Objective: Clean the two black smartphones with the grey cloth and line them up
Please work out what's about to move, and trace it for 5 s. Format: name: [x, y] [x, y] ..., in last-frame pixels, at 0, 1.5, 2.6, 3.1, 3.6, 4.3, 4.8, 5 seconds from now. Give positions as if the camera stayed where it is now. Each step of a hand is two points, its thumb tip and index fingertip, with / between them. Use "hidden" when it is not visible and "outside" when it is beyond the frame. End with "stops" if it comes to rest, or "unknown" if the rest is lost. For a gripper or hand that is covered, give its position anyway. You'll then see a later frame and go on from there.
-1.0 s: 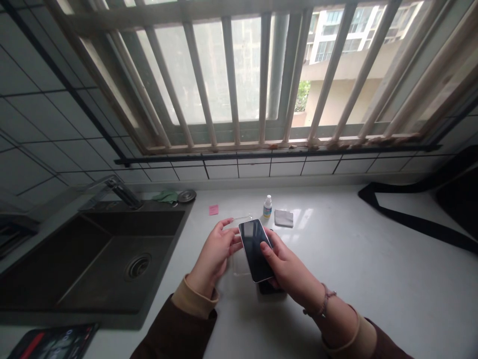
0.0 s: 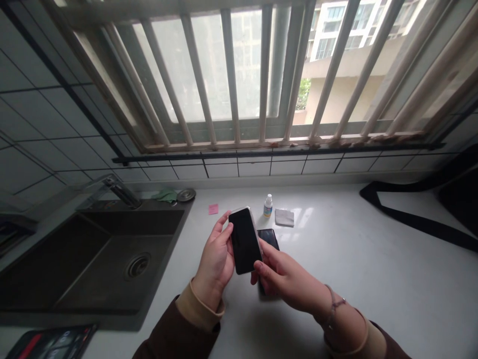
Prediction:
smaller black smartphone: [245, 240] [247, 244] [241, 258] [244, 254] [234, 259] [236, 261] stops
clear phone case: [245, 240] [247, 244] [241, 258] [244, 254] [234, 260] [236, 262] stops
left hand: [234, 223]/[229, 212] [227, 221]/[225, 219] [234, 221]/[232, 220] [252, 235]/[230, 219] [239, 244]/[228, 235] [242, 249]/[233, 237] stops
right hand: [254, 261]/[245, 240] [243, 282]/[250, 275] [247, 268]/[254, 285] [247, 264]/[256, 279] [263, 249]/[267, 252] [257, 262]/[266, 257] [255, 264]/[264, 259] [257, 251]/[262, 249]

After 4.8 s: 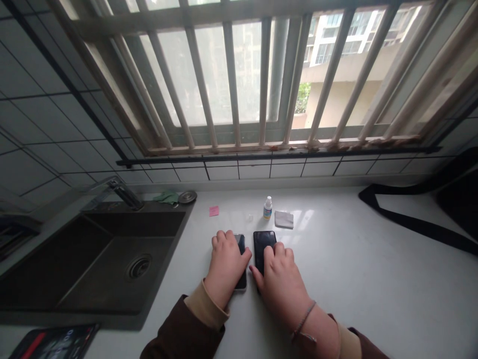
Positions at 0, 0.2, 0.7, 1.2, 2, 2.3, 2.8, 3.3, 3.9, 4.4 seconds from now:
small white spray bottle: [268, 207] [268, 207] [268, 207] [268, 207] [263, 212] [258, 241] [262, 248] [264, 242] [228, 207] [227, 207]
small clear bottle cap: [249, 217] [249, 217] [246, 222] [241, 227] [240, 225] [237, 224] [250, 235] [256, 231] [227, 199] [226, 199]
left hand: [243, 247]/[235, 239] [243, 247]/[234, 239] [242, 238]/[234, 230] [240, 234]/[244, 227] [241, 227]/[238, 223] [236, 226]/[234, 224] [252, 237]/[251, 239] [260, 242]/[254, 226] [229, 203]/[229, 195] [229, 205]/[224, 195]
right hand: [255, 265]/[264, 260] [257, 252]/[262, 250] [253, 221]/[248, 221] [240, 233]/[241, 223] [256, 219]/[259, 219] [252, 247]/[257, 250] [252, 251]/[257, 250] [257, 245]/[256, 237] [259, 242]/[265, 223] [261, 240]/[264, 226]

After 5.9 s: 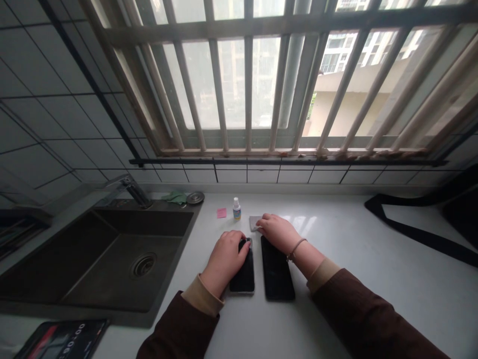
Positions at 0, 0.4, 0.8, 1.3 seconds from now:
left hand: [248, 242]/[247, 242] [237, 238]/[240, 238] [214, 234]/[221, 231] [215, 233]/[222, 231]
right hand: [260, 226]/[261, 229] [295, 235]/[296, 241] [327, 228]/[323, 235] [322, 228]/[320, 236]

